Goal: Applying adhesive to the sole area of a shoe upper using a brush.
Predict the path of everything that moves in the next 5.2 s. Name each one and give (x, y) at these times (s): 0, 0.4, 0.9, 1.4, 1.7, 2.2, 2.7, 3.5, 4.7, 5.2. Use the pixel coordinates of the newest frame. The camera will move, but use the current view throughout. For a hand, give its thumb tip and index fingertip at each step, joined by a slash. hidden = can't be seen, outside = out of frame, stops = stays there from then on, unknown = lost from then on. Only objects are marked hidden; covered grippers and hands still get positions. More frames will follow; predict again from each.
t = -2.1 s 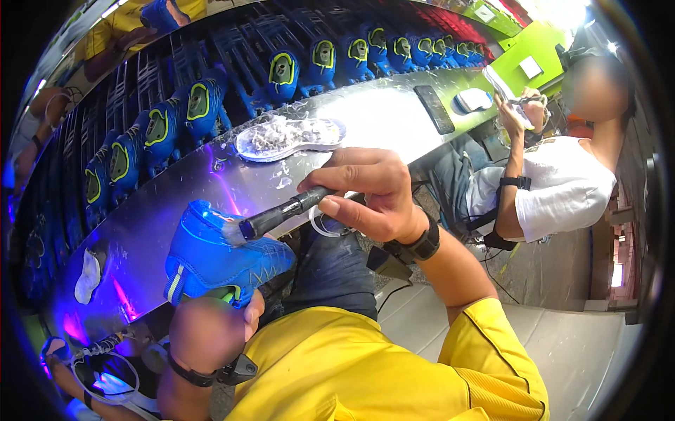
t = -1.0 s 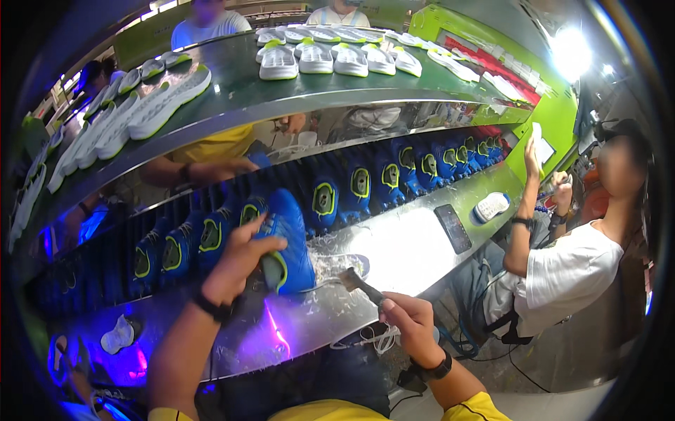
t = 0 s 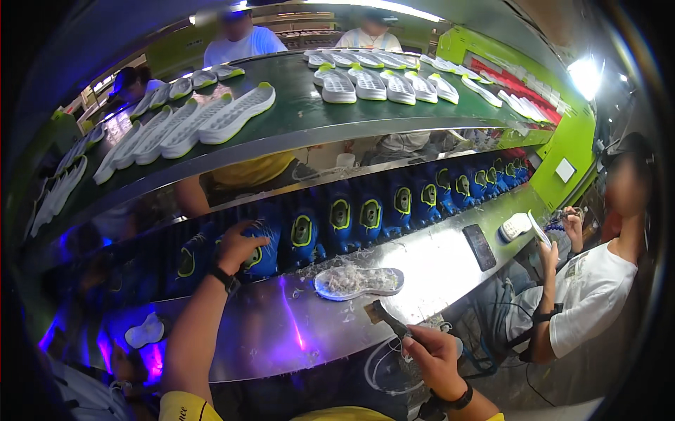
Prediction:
black adhesive brush: (392, 322) (343, 342) (299, 335) (288, 350) (291, 369) (299, 380) (299, 355) (281, 334) (293, 371) (302, 378)
blue shoe upper: (260, 244) (239, 292) (256, 363) (259, 368) (261, 368) (266, 359) (271, 338) (242, 304) (261, 362) (253, 348)
left hand: (267, 243)/(257, 223) (244, 309)/(227, 277) (265, 373)/(249, 352) (268, 375)/(252, 360) (270, 376)/(255, 360) (280, 369)/(260, 344) (268, 351)/(260, 322) (247, 333)/(235, 291) (252, 376)/(245, 331) (241, 354)/(236, 317)
right hand: (403, 342)/(400, 332) (353, 357)/(356, 347) (315, 345)/(318, 350) (303, 358)/(305, 361) (309, 374)/(308, 379) (318, 387)/(314, 378) (325, 362)/(323, 350) (296, 344)/(295, 336) (314, 379)/(312, 371) (325, 385)/(324, 377)

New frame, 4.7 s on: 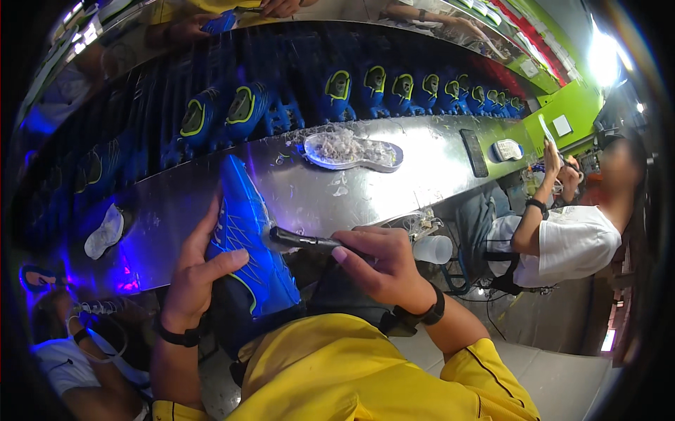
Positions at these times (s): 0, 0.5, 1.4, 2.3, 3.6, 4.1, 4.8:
black adhesive brush: (306, 242) (317, 255) (347, 207) (362, 198) (404, 132) (391, 169) (465, 133)
blue shoe upper: (251, 240) (239, 219) (273, 221) (295, 219) (319, 231) (328, 210) (387, 60)
blue shoe upper: (245, 109) (245, 109) (245, 109) (245, 109) (245, 109) (245, 109) (267, 93)
left hand: (245, 253)/(231, 189) (227, 219)/(218, 172) (244, 193)/(271, 213) (271, 217)/(312, 233) (268, 211)/(318, 218) (285, 213)/(320, 191) (382, 68)/(375, 48)
right hand: (338, 253)/(333, 242) (354, 263)/(349, 251) (395, 212)/(385, 191) (389, 204)/(382, 189) (429, 168)/(403, 150) (419, 215)/(416, 181) (491, 157)/(466, 148)

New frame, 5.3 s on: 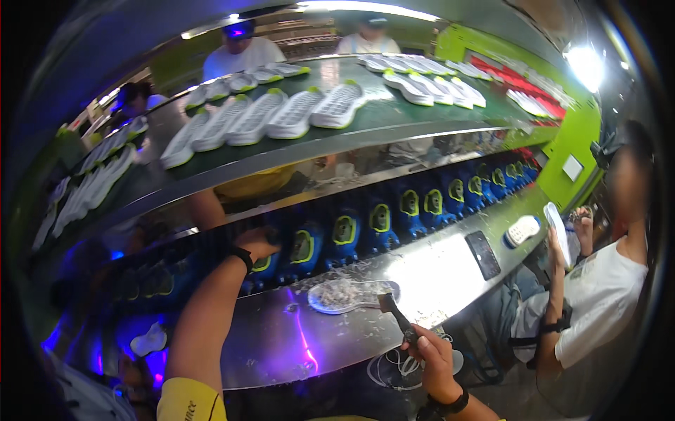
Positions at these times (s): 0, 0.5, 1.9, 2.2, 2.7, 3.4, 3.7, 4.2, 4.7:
black adhesive brush: (400, 318) (348, 345) (288, 358) (278, 356) (274, 356) (277, 387) (280, 394) (288, 383) (265, 353)
blue shoe upper: (264, 258) (254, 299) (253, 373) (253, 383) (254, 384) (255, 384) (258, 380) (274, 365) (252, 338)
left hand: (276, 244)/(271, 230) (226, 316)/(236, 296) (255, 382)/(234, 358) (254, 391)/(236, 374) (255, 393)/(239, 379) (257, 391)/(241, 378) (262, 391)/(243, 371) (263, 374)/(247, 348) (247, 359)/(235, 329)
right hand: (421, 339)/(407, 325) (357, 378)/(357, 353) (303, 368)/(302, 380) (291, 365)/(294, 367) (287, 366)/(290, 363) (292, 395)/(291, 395) (297, 402)/(292, 398) (308, 395)/(305, 385) (282, 363)/(278, 352)

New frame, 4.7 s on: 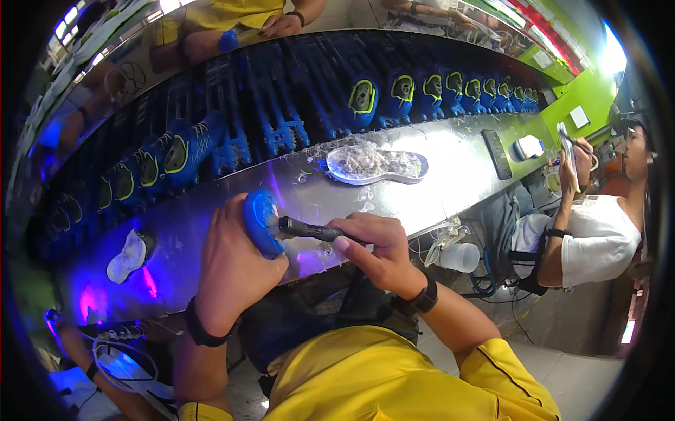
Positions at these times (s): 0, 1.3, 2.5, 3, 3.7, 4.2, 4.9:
black adhesive brush: (309, 230) (316, 268) (339, 278) (348, 251) (369, 247) (385, 233) (401, 215)
blue shoe upper: (262, 223) (272, 276) (263, 258) (274, 267) (288, 267) (295, 261) (329, 262)
left hand: (273, 248)/(256, 201) (266, 296)/(242, 233) (240, 246)/(245, 223) (249, 257)/(282, 262) (291, 270)/(321, 283) (300, 262)/(332, 276) (326, 238)/(365, 245)
right hand: (338, 242)/(329, 226) (344, 285)/(339, 268) (380, 284)/(375, 268) (392, 250)/(389, 233) (401, 245)/(389, 233) (412, 237)/(407, 227) (425, 221)/(419, 219)

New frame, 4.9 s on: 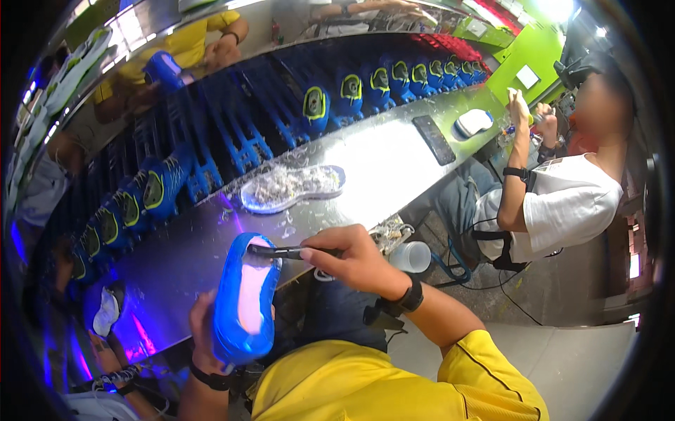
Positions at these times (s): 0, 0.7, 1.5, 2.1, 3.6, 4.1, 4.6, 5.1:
black adhesive brush: (280, 253) (350, 192) (318, 243) (271, 276) (224, 325) (232, 332) (222, 299) (197, 276)
blue shoe upper: (247, 298) (274, 96) (161, 189) stops
blue shoe upper: (161, 186) (161, 186) (143, 197) (174, 224) (226, 317) (229, 298) (238, 270) (203, 252)
left hand: (208, 288)/(254, 285) (271, 115)/(270, 88) (148, 192)/(143, 170) (98, 261)/(106, 242) (209, 335)/(178, 326) (209, 320)/(176, 302) (198, 302)/(170, 268) (182, 291)/(157, 255)
right hand: (306, 254)/(304, 250) (368, 211)/(358, 214) (345, 281)/(331, 265) (291, 311)/(287, 292) (243, 330)/(243, 329) (252, 340)/(245, 329) (248, 304)/(241, 288) (214, 284)/(208, 271)

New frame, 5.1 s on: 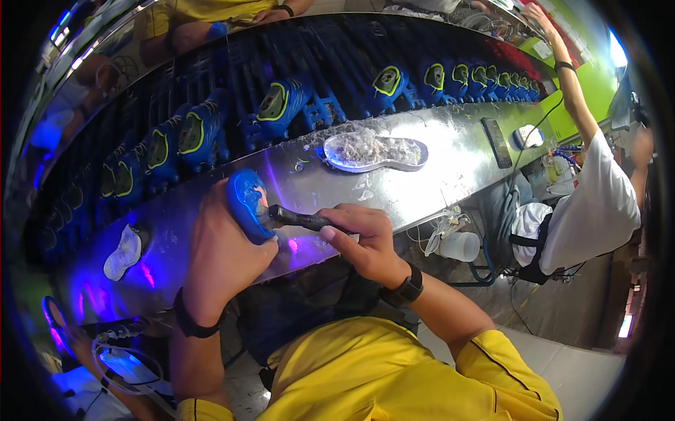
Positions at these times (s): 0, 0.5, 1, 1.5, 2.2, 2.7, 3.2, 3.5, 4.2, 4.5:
black adhesive brush: (301, 220) (313, 237) (314, 250) (338, 262) (365, 282) (382, 252) (386, 235) (387, 236) (436, 169) (429, 176)
blue shoe upper: (250, 205) (232, 200) (270, 276) (289, 281) (281, 255) (305, 267) (315, 264) (321, 261) (309, 104) (288, 67)
left hand: (267, 237)/(246, 187) (247, 238)/(207, 171) (268, 290)/(231, 219) (291, 302)/(255, 225) (270, 256)/(250, 203) (271, 241)/(300, 250) (288, 263)/(328, 279) (297, 263)/(339, 276) (317, 99)/(296, 72) (317, 71)/(308, 45)
right hand: (324, 232)/(317, 215) (330, 251)/(329, 237) (346, 267)/(342, 251) (371, 276)/(367, 260) (405, 288)/(399, 271) (430, 253)/(422, 232) (423, 237)/(413, 216) (417, 239)/(410, 223) (456, 189)/(446, 188) (449, 192)/(439, 192)

